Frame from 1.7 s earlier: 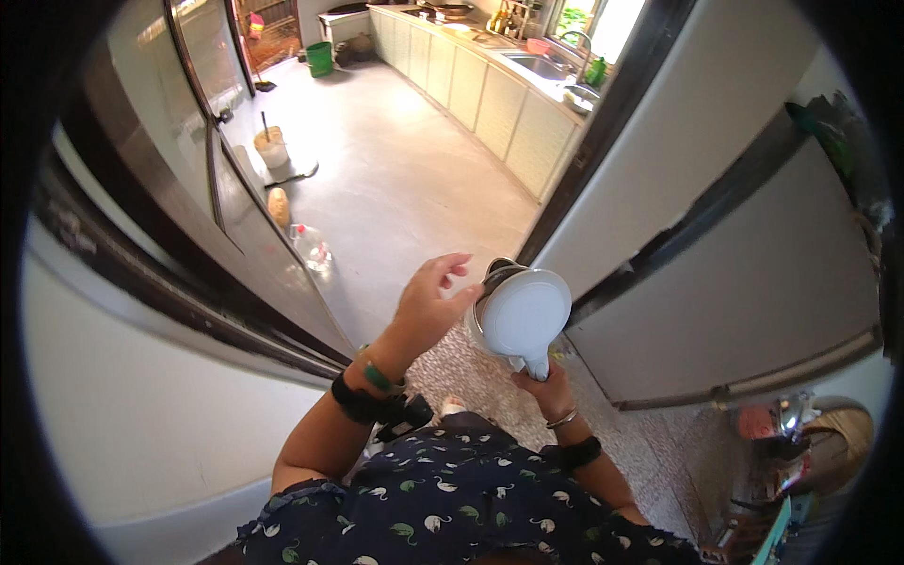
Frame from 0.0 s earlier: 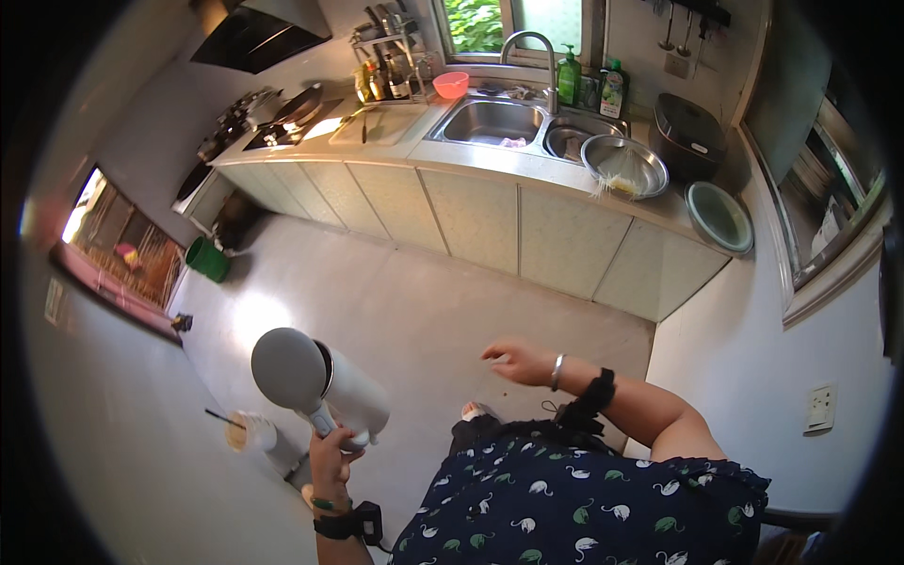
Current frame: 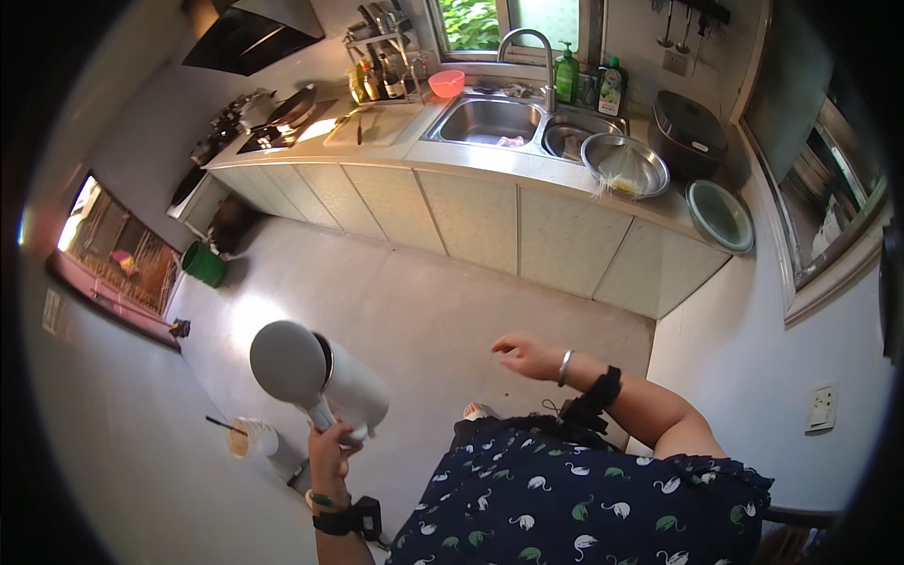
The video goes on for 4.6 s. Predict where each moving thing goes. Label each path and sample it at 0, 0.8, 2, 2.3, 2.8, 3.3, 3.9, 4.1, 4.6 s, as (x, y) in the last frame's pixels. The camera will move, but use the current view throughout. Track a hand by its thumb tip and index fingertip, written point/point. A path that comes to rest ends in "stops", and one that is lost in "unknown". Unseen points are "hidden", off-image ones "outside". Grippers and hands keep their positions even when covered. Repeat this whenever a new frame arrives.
white electric kettle: (323, 381) (430, 84) (481, 91) (484, 96) (494, 85) (511, 80) (529, 91) (527, 94) (532, 104)
left hand: (352, 425)/(343, 417) (417, 113)/(417, 112) (462, 106)/(463, 107) (468, 108)/(469, 107) (485, 100)/(483, 100) (517, 108)/(517, 103) (541, 110)/(548, 98) (532, 115)/(540, 107) (503, 119)/(509, 119)
right hand: (507, 357)/(500, 349) (539, 144)/(537, 144) (531, 103)/(530, 106) (524, 105)/(525, 110) (528, 86)/(524, 93) (505, 90)/(508, 98) (547, 102)/(544, 98) (551, 105)/(549, 102) (558, 108)/(554, 104)

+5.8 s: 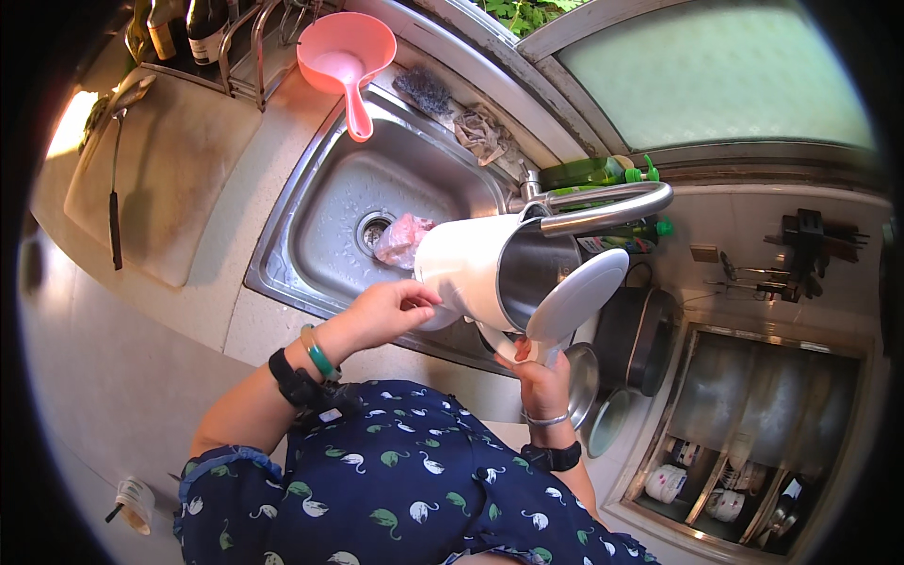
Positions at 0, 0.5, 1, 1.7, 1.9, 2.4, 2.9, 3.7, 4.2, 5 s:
white electric kettle: (506, 275) (503, 271) (504, 273) (499, 264) (502, 266) (509, 267) (507, 261) (514, 254) (511, 254) (498, 253)
left hand: (431, 317)/(437, 306) (419, 300)/(412, 281) (417, 305)/(414, 282) unknown
right hand: (518, 364)/(524, 338) (516, 365)/(523, 339) (521, 367)/(525, 339) (525, 360)/(524, 340) (525, 365)/(524, 347) (522, 368)/(523, 357) (525, 367)/(522, 346) (531, 345)/(525, 326) (530, 347)/(526, 326) (516, 348)/(514, 331)

